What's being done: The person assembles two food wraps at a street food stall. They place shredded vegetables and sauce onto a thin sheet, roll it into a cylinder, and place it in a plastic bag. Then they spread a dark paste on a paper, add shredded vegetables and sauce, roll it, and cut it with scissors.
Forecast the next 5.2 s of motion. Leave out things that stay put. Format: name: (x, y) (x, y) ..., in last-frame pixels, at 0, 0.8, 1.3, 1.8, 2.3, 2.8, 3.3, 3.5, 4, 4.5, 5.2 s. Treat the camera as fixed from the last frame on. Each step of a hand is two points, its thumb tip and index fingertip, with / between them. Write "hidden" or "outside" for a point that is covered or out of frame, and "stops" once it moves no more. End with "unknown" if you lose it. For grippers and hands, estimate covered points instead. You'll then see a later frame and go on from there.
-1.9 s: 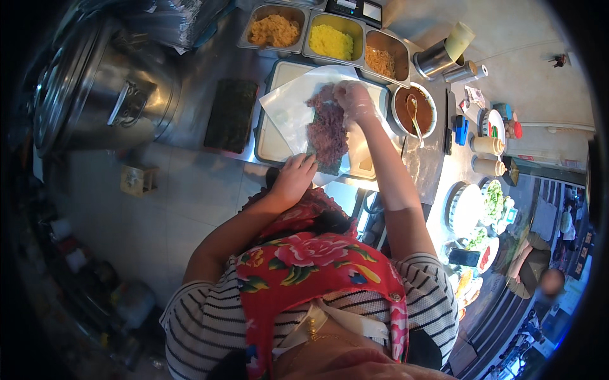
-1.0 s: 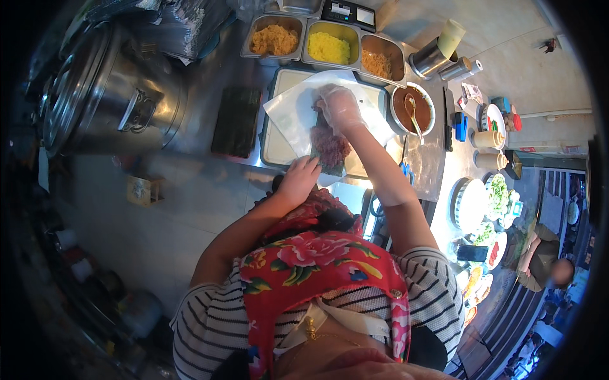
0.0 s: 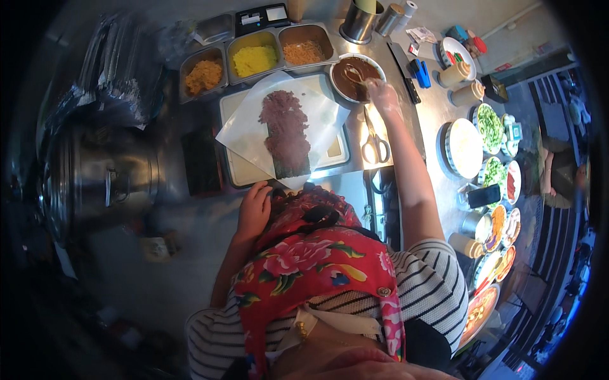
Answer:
long metal sauce spoon: (360, 81) (373, 80) (376, 84) (370, 85) (367, 87) (363, 87) (364, 98) stops
metal tongs with red handles: hidden hidden hidden (485, 258) (485, 258) (485, 258) (485, 258) (485, 258) (488, 249) (476, 299) (469, 309)
left hand: (268, 198)/(270, 188) (268, 202)/(270, 194) (278, 192)/(282, 185) (286, 182)/(290, 176) (286, 184)/(290, 178) (289, 187)/(292, 181) (320, 193)/(325, 191) (342, 195)/(348, 193) (378, 214)/(384, 212) (387, 222)/(390, 222) (400, 275)/(403, 274)
right hand: (368, 85)/(370, 81) (385, 89)/(383, 87) (386, 87)/(381, 95) (381, 89)/(377, 96) (378, 90)/(373, 96) (370, 91)/(367, 85) (371, 160)/(371, 152) (392, 190)/(392, 183) (478, 254)/(481, 256) (470, 293)/(471, 293) (461, 316)/(464, 313)

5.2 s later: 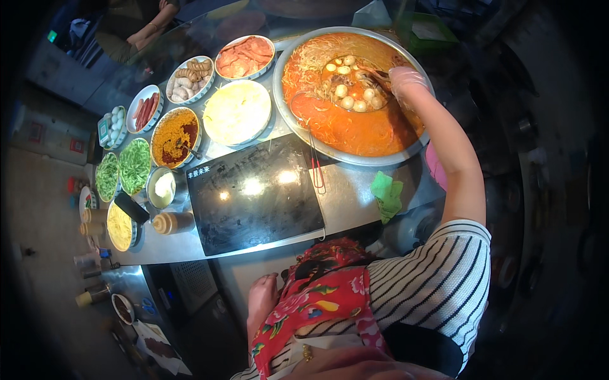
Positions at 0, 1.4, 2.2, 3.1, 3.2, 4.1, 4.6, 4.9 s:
metal tongs with red handles: (383, 78) (83, 330) (139, 357) (143, 360) (143, 359) (142, 362) (137, 363) (137, 360)
sauce-coated meat slice: hidden (90, 343) (143, 370) stops
short metal serving spoon: hidden hidden hidden outside outside (160, 372) (159, 368) (157, 366)
left hand: (273, 285)/(276, 275) (209, 374)/(207, 371) outside/(176, 377) outside outside outside/(163, 375) (170, 379)/(163, 373) (166, 374)/(161, 372)
right hand: (402, 89)/(400, 81) (89, 303)/(80, 303) (143, 350)/(136, 342) (146, 353)/(148, 349) (146, 352)/(148, 349) (144, 355)/(144, 349) (138, 356)/(139, 349) (137, 351)/(137, 344)

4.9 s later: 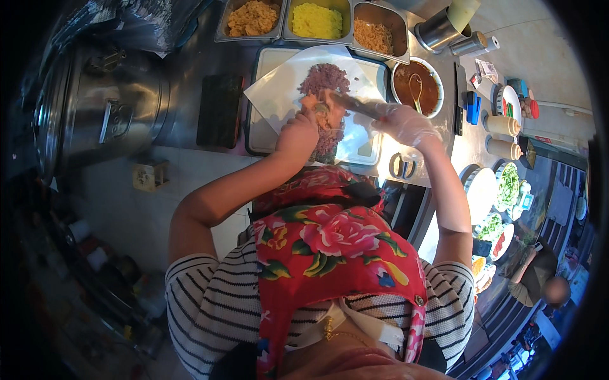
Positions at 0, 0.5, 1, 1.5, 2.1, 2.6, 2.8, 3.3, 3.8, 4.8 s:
metal tongs with red handles: (354, 104) (347, 103) (354, 105) (353, 102) (341, 109) (342, 109) (351, 116) (346, 93) (347, 125) (447, 302)
short metal serving spoon: (318, 110) (314, 108) (316, 104) (308, 108) (304, 120) (314, 124) (310, 129) (300, 135) (234, 30) hidden
left hand: (300, 124)/(302, 111) (302, 124)/(304, 111) (301, 116)/(302, 104) (290, 121)/(295, 103) (299, 135)/(300, 126) (295, 141)/(301, 124) (292, 147)/(298, 128) (282, 155)/(289, 134) (231, 46)/(231, 46) (411, 100)/(419, 93)
right hand: (373, 124)/(374, 108) (365, 119)/(359, 102) (371, 119)/(367, 101) (371, 119)/(366, 101) (362, 122)/(355, 101) (366, 125)/(357, 102) (370, 131)/(367, 104) (369, 109)/(361, 87) (353, 152)/(365, 123) (445, 301)/(441, 306)

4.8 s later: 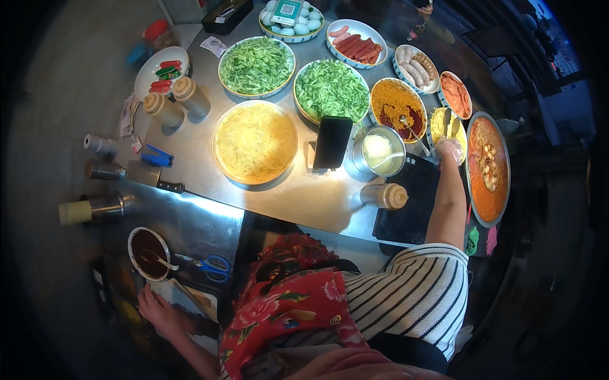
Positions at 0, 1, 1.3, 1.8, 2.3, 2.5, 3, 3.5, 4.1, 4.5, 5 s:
handful of shredded cucumber: hidden (358, 65) (202, 209) (190, 320) (195, 324) stops
handful of orange shreds: hidden hidden hidden hidden hidden hidden (135, 254) (148, 301) (184, 318) stops
pinch of diced yellow pickle: hidden hidden hidden hidden hidden hidden hidden hidden hidden (136, 301) (179, 317)
left hand: (154, 295)/(147, 285) (203, 309)/(195, 301) (218, 325)/(211, 320) (242, 368)/(233, 365) (239, 363)/(232, 359) (246, 361)/(238, 360) (236, 360)/(229, 356) (226, 360)/(219, 356) (232, 362)/(226, 357) (251, 365)/(245, 362) (234, 363)/(228, 359)
right hand: (445, 138)/(451, 142) (352, 69)/(349, 59) (209, 215)/(194, 203) (192, 314)/(178, 315) (129, 300)/(130, 294) (131, 258)/(129, 257) (142, 252)/(138, 250) (155, 304)/(150, 301) (147, 307)/(140, 305) (140, 295)/(133, 294) (181, 309)/(175, 306)

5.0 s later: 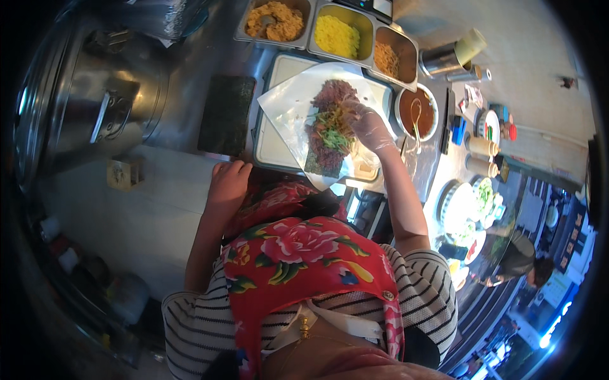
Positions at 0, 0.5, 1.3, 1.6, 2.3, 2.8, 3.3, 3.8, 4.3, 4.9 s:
large pale yellow squeeze bottle: (468, 47) (468, 47) (468, 47) (468, 47) (475, 94) (356, 64) (379, 51) (384, 57) (491, 49) (468, 48)
left hand: (245, 177)/(250, 166) (295, 152)/(299, 141) (342, 44)/(353, 30) (449, 55)/(439, 21) (478, 127)/(489, 77) (366, 104)/(354, 67) (378, 79)/(366, 42) (375, 81)/(368, 47) (288, 185)/(282, 184) (292, 179)/(290, 174)
right hand: (348, 117)/(346, 105) (351, 120)/(321, 125) (427, 114)/(406, 96) (413, 156)/(400, 145) (426, 147)/(446, 121) (348, 108)/(358, 69) (360, 75)/(373, 48) (372, 77)/(383, 56) (482, 47)/(494, 50) (422, 87)/(420, 78)

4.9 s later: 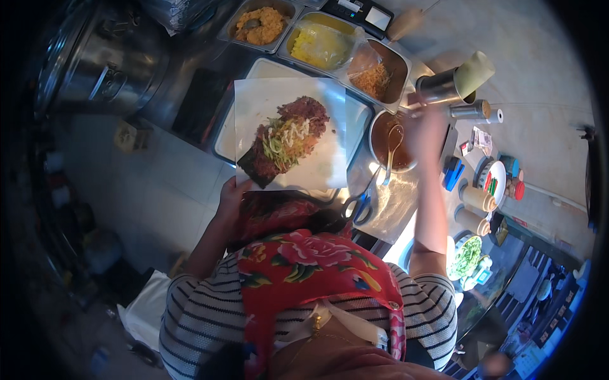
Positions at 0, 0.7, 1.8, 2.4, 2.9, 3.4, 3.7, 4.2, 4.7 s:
white wrapping paper with seaweed and purple rice: (288, 138) (291, 138) (289, 125) (294, 130) (294, 123) (290, 124) (288, 123) (299, 125) (301, 119)
left hand: (249, 180)/(251, 176) (252, 178)/(256, 175) (287, 147)/(303, 123) (288, 148)/(300, 129) (287, 133)/(297, 109) (284, 131)/(283, 119) (258, 115)/(257, 111) (305, 122)/(310, 110) (301, 116)/(305, 110)
right hand: (406, 111)/(408, 101) (334, 103)/(340, 103) (311, 102)/(312, 107) (301, 152)/(309, 123) (297, 140)/(301, 109) (292, 142)/(301, 109) (293, 143)/(301, 110) (311, 150)/(321, 135) (294, 141)/(301, 116)

